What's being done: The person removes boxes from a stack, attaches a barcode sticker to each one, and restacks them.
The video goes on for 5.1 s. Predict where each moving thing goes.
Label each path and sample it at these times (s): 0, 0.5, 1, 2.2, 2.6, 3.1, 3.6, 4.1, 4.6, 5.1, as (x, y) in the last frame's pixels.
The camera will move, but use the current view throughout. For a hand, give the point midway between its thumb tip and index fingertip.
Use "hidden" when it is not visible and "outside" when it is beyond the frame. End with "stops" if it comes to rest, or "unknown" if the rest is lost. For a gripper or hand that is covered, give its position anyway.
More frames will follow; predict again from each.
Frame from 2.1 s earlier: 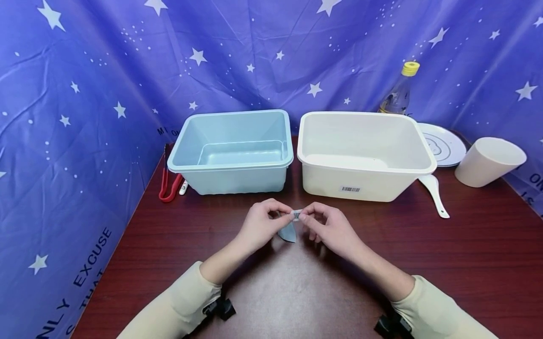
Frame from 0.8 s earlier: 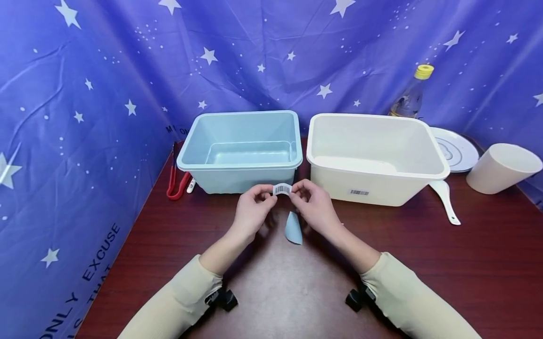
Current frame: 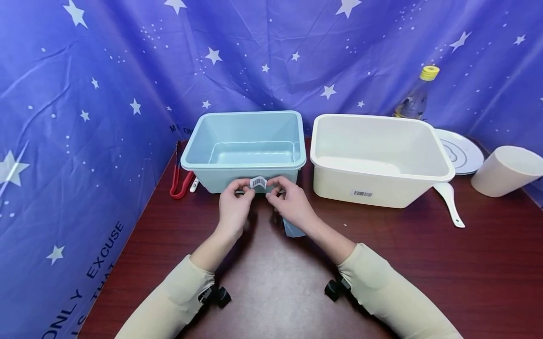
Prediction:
barcode sticker: (258, 182) (244, 183) (247, 182) stops
left hand: (256, 188) (244, 190) (243, 188) (238, 189) (244, 189) (260, 191) (284, 184) (307, 175) (319, 167) (330, 164)
right hand: (270, 191) (256, 192) (260, 189) (258, 192) (260, 192) (274, 193) (301, 191) (328, 187) (360, 167) (410, 147)

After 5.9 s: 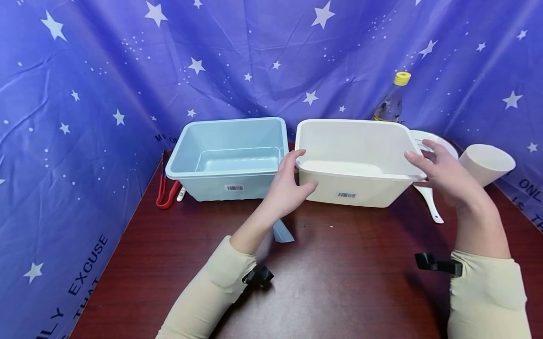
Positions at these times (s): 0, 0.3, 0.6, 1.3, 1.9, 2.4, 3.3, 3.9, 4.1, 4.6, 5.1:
white plastic box: (356, 163) (358, 164) (363, 164) (366, 166) (365, 165) (370, 162) (368, 136) (348, 127) (337, 126) (308, 121) (288, 119)
left hand: (314, 165) (316, 165) (316, 165) (317, 169) (315, 165) (316, 160) (298, 138) (273, 124) (263, 120) (236, 115) (218, 112)
right hand: (422, 145) (415, 153) (419, 157) (419, 166) (421, 164) (429, 156) (441, 135) (427, 124) (415, 121) (383, 112) (361, 109)

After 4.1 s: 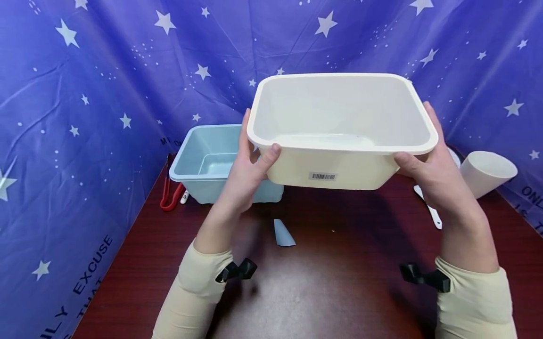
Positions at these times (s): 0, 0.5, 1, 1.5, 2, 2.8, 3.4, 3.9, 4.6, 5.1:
white plastic box: (339, 131) (311, 125) (291, 123) (270, 122) (250, 122) (225, 118) (226, 125) (231, 133) (232, 140) (232, 143)
left hand: (266, 124) (241, 119) (223, 116) (203, 115) (183, 117) (156, 115) (164, 122) (176, 132) (184, 144) (186, 150)
right hand: (416, 126) (384, 117) (362, 114) (338, 112) (316, 109) (293, 110) (287, 118) (287, 128) (283, 138) (282, 145)

